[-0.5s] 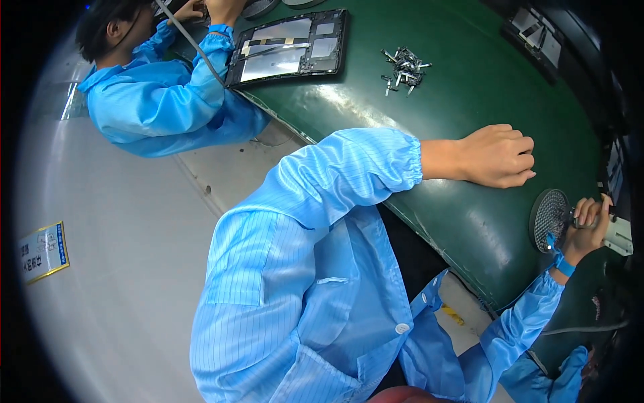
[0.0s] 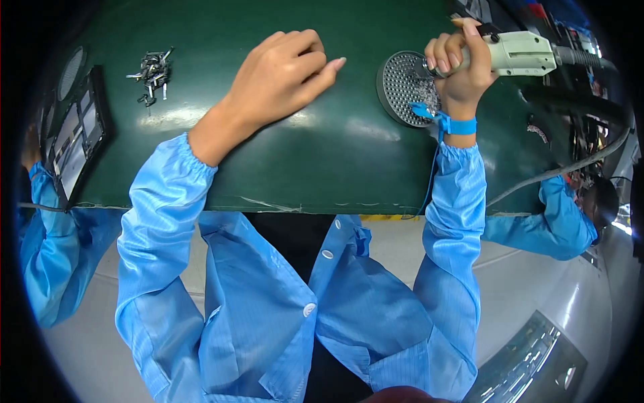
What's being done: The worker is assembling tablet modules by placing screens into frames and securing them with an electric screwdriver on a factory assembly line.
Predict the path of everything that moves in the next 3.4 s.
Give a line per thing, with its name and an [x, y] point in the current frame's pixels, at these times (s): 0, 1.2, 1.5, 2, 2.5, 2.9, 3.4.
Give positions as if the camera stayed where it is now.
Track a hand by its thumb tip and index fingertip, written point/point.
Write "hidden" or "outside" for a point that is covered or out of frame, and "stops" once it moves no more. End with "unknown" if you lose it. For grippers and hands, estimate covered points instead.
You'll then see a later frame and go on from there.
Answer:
pale green electric screwdriver: [508, 55] [506, 60] [506, 61] [506, 62] [504, 52] [522, 61] [503, 72]
left hand: [337, 66]/[318, 68] [343, 68]/[323, 71] [341, 66]/[320, 70] [345, 68]/[320, 72] [347, 69]/[322, 70] outside outside
right hand: [476, 31]/[455, 20] [480, 33]/[457, 24] [480, 34]/[456, 21] [480, 35]/[459, 29] [472, 25]/[450, 27] [488, 32]/[473, 41] [479, 45]/[468, 21]

